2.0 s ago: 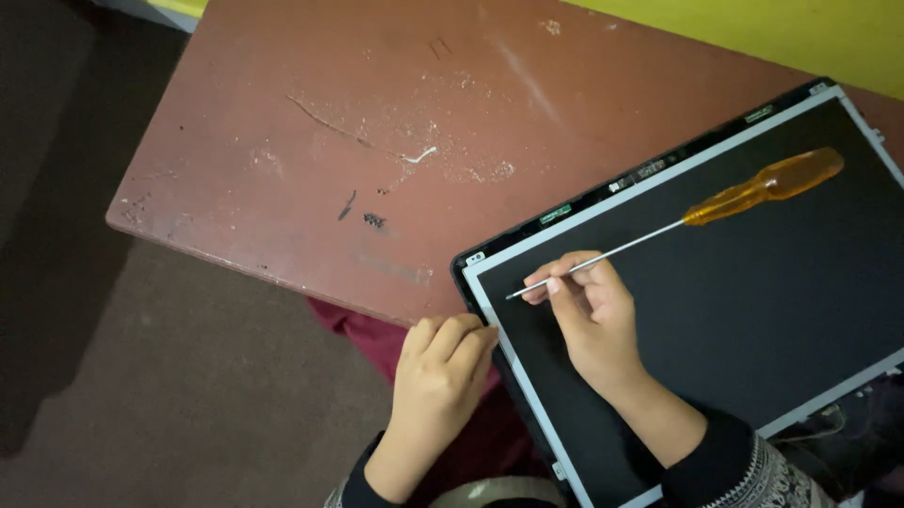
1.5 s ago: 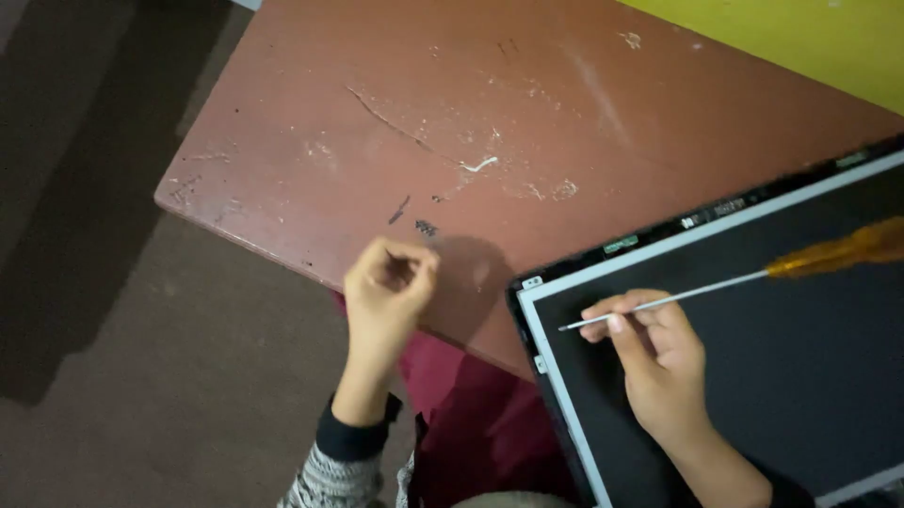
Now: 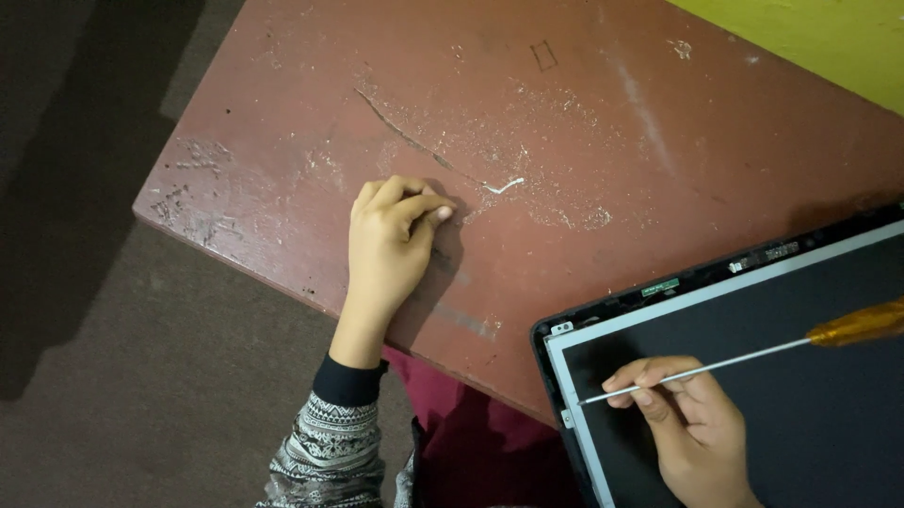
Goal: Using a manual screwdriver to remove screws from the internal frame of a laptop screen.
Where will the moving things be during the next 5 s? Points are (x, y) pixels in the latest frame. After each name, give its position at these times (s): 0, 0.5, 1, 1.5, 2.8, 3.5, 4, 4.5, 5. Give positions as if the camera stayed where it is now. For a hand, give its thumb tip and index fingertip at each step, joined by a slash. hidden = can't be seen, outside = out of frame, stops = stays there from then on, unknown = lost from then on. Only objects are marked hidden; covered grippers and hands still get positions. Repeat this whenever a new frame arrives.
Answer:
left hand: (442, 206)/(449, 209) (431, 211)/(449, 203) (443, 216)/(452, 206) (430, 217)/(417, 240) (430, 244)/(438, 262) (457, 224)/(458, 216) (449, 221)/(437, 217) (431, 232)/(441, 233) (416, 236)/(450, 224)

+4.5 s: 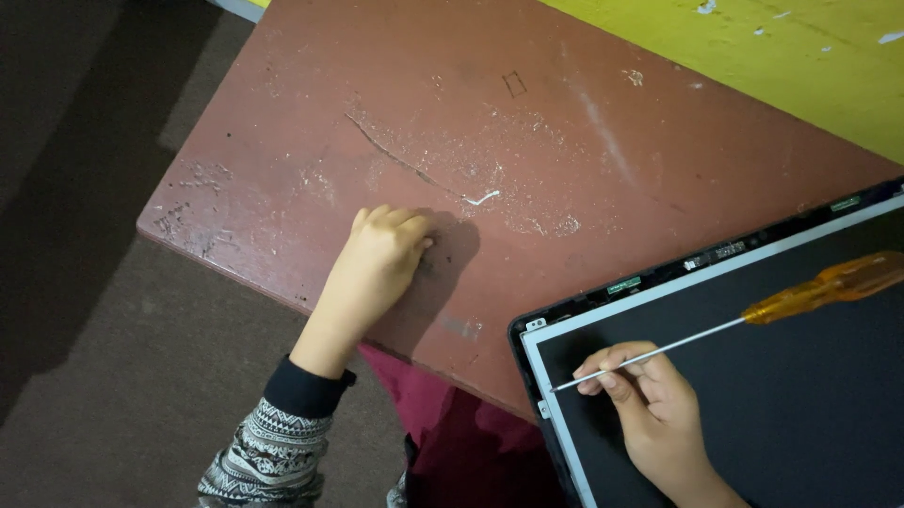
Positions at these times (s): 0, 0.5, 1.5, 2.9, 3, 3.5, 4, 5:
left hand: (420, 240)/(429, 240) (406, 242)/(437, 232) (434, 228)/(427, 231) (408, 234)/(407, 245) (406, 236)/(407, 243) (418, 234)/(412, 242) (379, 239)/(406, 247) (386, 255)/(412, 257)

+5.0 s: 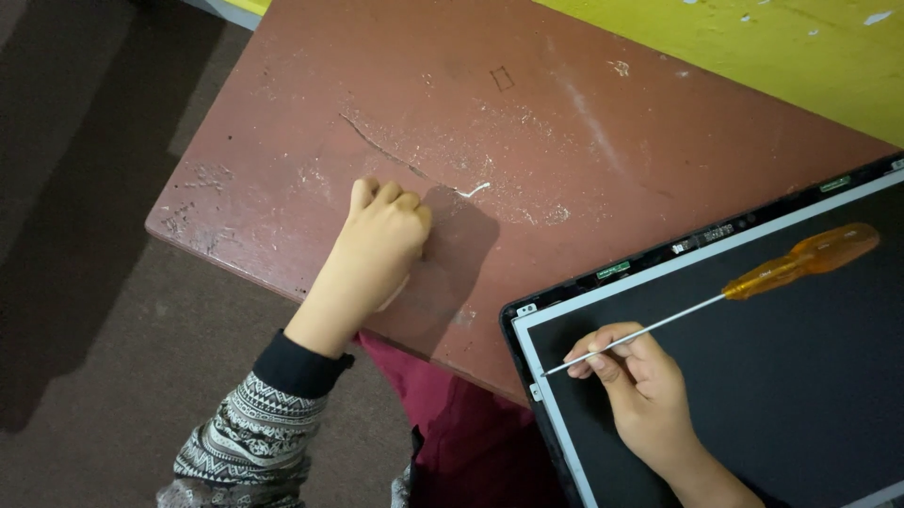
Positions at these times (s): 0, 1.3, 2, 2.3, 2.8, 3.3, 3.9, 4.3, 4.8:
orange-handled screwdriver: (729, 292) (693, 313) (632, 302) (676, 330) (604, 350) (600, 295) (629, 321) (609, 324) (580, 281)
tiny screw: (530, 308) (530, 308) (530, 308) (530, 308) (530, 308) (530, 308) (530, 308) (531, 318) (534, 332)
left hand: (381, 245)/(405, 246) (540, 417)/(512, 336) (564, 415)/(568, 282) (700, 382)/(750, 327) (694, 386)/(678, 319) (507, 416)/(510, 336) (503, 369)/(513, 357) (552, 350)/(550, 341) (547, 359)/(526, 338)
right hand: (594, 355)/(589, 351) (569, 338)/(561, 334) (551, 340)/(543, 342) (557, 326)/(545, 324) (560, 335)/(548, 328) (558, 349)/(544, 332) (576, 357)/(563, 328) (571, 350)/(564, 330) (549, 337)/(554, 334)

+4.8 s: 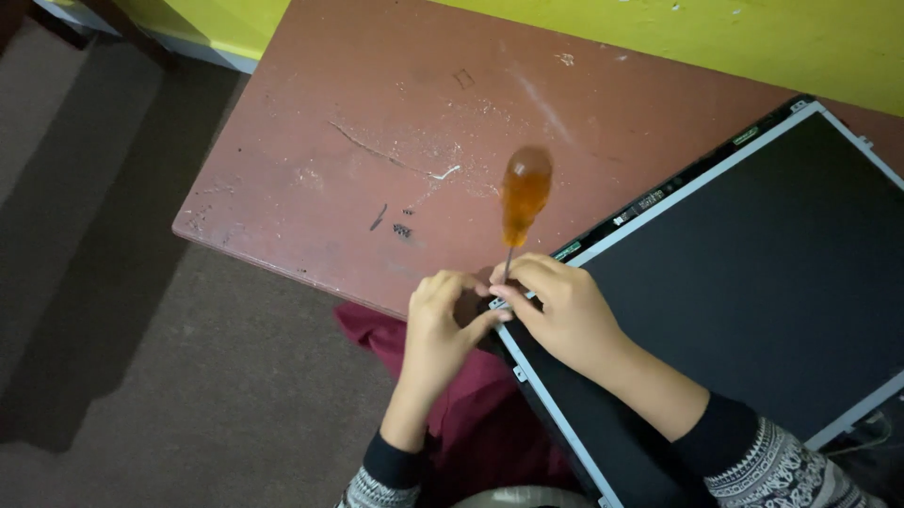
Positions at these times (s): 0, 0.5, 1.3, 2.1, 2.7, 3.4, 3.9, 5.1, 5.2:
orange-handled screwdriver: (516, 233) (563, 224) (559, 267) (677, 241) (638, 292) (621, 288) (609, 280) outside outside
laptop screen assembly: (740, 319) (740, 319) (740, 319) (740, 319) (740, 319) (740, 319) (740, 319) (761, 353) (758, 352)
tiny screw: (497, 305) (496, 304) (500, 300) (431, 244) (383, 206) hidden hidden hidden hidden
left hand: (506, 315)/(485, 297) (491, 309)/(490, 302) (493, 309)/(493, 299) (475, 295)/(473, 288) (377, 209)/(377, 209) (371, 214)/(396, 185) (365, 224)/(399, 187) (575, 447)/(540, 384) unknown
right hand: (495, 285)/(499, 282) (514, 290)/(495, 280) (510, 282)/(493, 262) (553, 264)/(547, 269) (538, 291)/(533, 292) (527, 290)/(520, 292) (517, 284)/(512, 289) (862, 240)/(853, 239) (800, 217)/(793, 223)

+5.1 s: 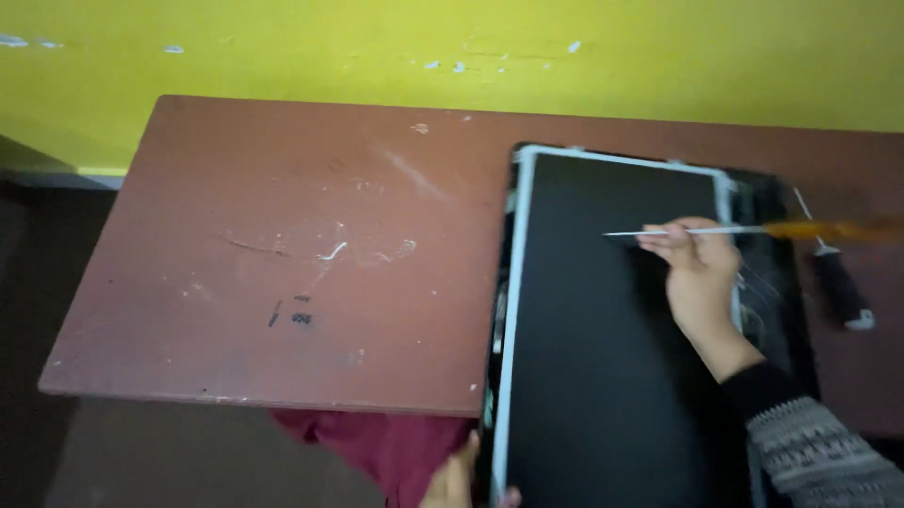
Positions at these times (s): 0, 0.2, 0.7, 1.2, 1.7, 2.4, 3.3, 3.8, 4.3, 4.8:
orange-handled screwdriver: (771, 229) (713, 191) (556, 264) (495, 325) (487, 340) (501, 327) (399, 329) (412, 317) (391, 356) (388, 344)
laptop screen assembly: (636, 346) (631, 346) (613, 345) (587, 344) stops
right hand: (677, 227)/(673, 228) (631, 218)/(629, 224) (505, 327)/(506, 340) (435, 361)/(425, 367) (428, 361)/(414, 369) (459, 359)/(438, 367) (447, 341)/(427, 345) (430, 351)/(411, 357) (402, 373)/(405, 376) (405, 377)/(415, 378)

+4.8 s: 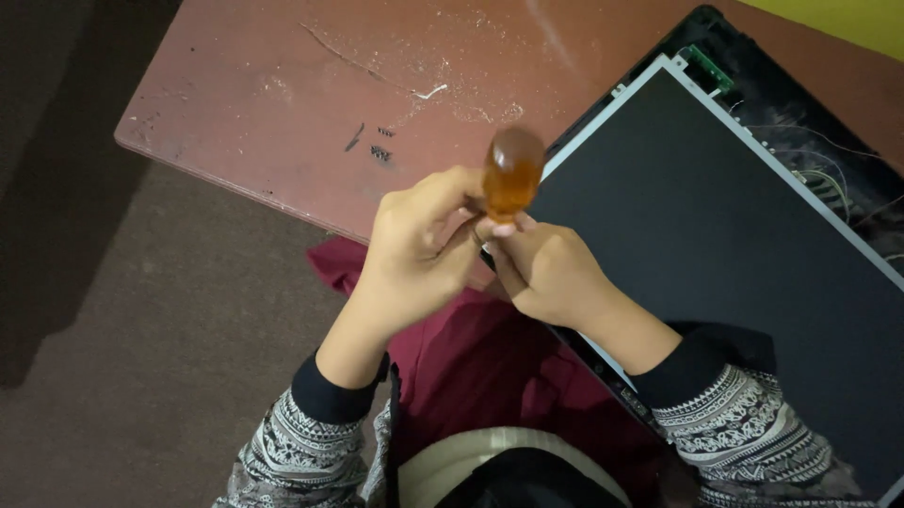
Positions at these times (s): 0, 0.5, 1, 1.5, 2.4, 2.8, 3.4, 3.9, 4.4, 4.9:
orange-handled screwdriver: (506, 202) (537, 199) (551, 197) (546, 208) (595, 194) (565, 229) (583, 214) (598, 216) (761, 139) (730, 128)
tiny screw: hidden hidden hidden hidden (498, 252) (496, 256) (496, 257) (498, 259) (398, 166) hidden
left hand: (510, 218)/(509, 206) (490, 245)/(422, 153) (439, 238)/(447, 218) (492, 256)/(487, 248) (494, 254)/(492, 248) (494, 260)/(495, 245) (499, 262)/(489, 246) (495, 257)/(495, 254) (393, 165)/(385, 161) (360, 135)/(373, 123)
right hand: (495, 250)/(502, 256) (499, 238)/(489, 228) (515, 229)/(501, 250) (497, 243)/(484, 236) (512, 243)/(506, 234) (513, 241)/(493, 226) (509, 240)/(506, 226) (523, 242)/(509, 241) (633, 144)/(640, 142) (610, 154)/(617, 148)

